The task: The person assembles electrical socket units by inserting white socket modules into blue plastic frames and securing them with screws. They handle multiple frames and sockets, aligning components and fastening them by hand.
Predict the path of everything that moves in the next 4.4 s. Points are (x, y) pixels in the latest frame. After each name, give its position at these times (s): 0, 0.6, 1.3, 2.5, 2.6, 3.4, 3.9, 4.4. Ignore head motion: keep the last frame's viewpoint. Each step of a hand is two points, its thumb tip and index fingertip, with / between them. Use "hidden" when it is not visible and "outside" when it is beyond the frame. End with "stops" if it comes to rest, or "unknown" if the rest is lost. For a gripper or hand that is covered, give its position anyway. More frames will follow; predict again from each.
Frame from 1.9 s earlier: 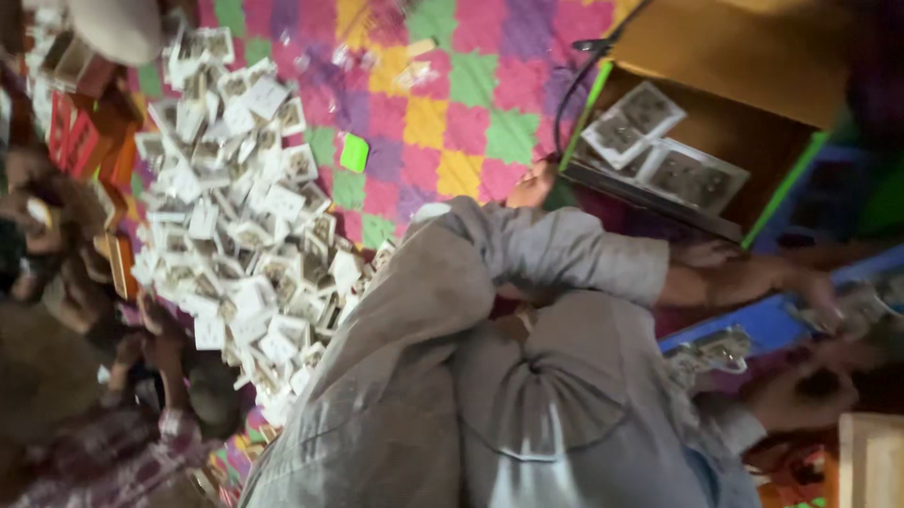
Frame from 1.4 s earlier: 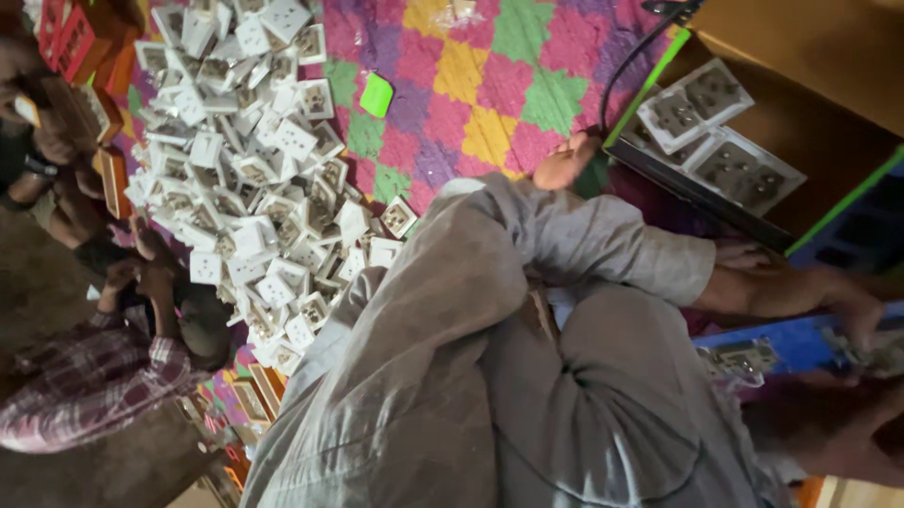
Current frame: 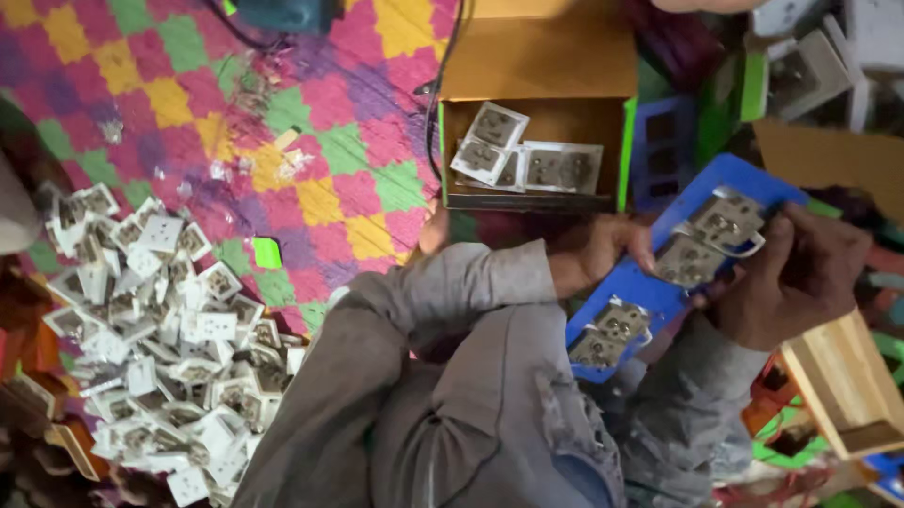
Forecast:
blue frame with white sockets and switches: (674, 264) (680, 264) (656, 278) (654, 279) (655, 281) (613, 260) (577, 229) (574, 225)
left hand: (651, 267)/(649, 262) (655, 265)/(667, 265) (610, 265)/(713, 258) (614, 268)/(716, 252) (614, 269)/(718, 254) (607, 313)/(738, 303) (587, 266)/(669, 235) (591, 266)/(652, 210)
right hand: (781, 214)/(787, 206) (780, 210)/(794, 215) (763, 240)/(758, 219) (746, 250)/(767, 240) (744, 255)/(778, 234) (726, 347)/(708, 327) (668, 285)/(681, 280) (678, 278)/(686, 285)

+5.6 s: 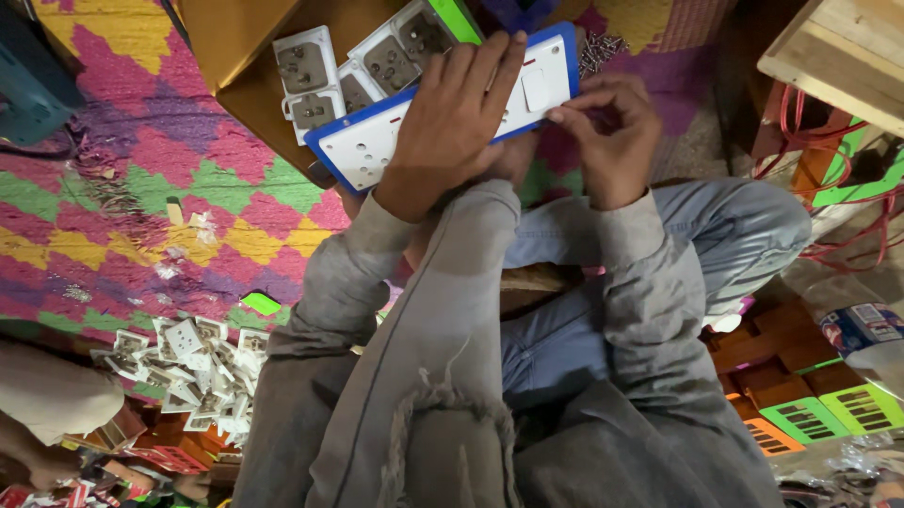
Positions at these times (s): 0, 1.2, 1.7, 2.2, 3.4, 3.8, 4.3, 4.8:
blue frame with white sockets and switches: (444, 113) (448, 110) (461, 80) (138, 72) (638, 83) (588, 122) (582, 130) (568, 143)
left hand: (500, 135)/(514, 32) (503, 143)/(536, 52) (515, 123)/(559, 91) (547, 71)/(564, 33) outside outside (712, 2)/outside (706, 26)/outside
right hand: (556, 118)/(574, 109) (559, 111)/(593, 75) (628, 83)/(646, 60) (608, 94)/(616, 77) outside outside outside outside

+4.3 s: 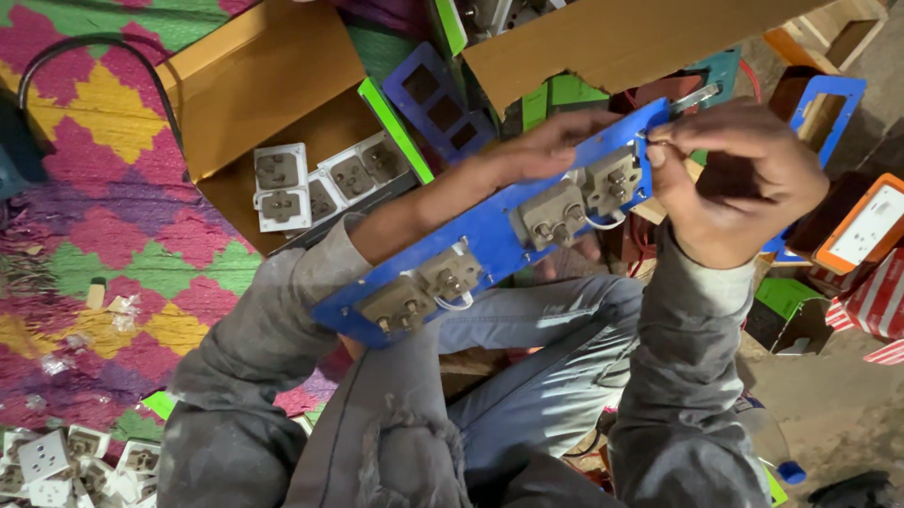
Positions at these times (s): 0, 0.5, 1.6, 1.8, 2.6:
left hand: (564, 157)/(617, 125) (562, 168)/(620, 142) (561, 162)/(621, 144) (560, 162)/(623, 139) (556, 164)/(613, 135)
right hand: (655, 136)/(689, 129) (637, 162)/(659, 140) (638, 158)/(662, 151) (641, 167)/(662, 154) (636, 160)/(652, 143)

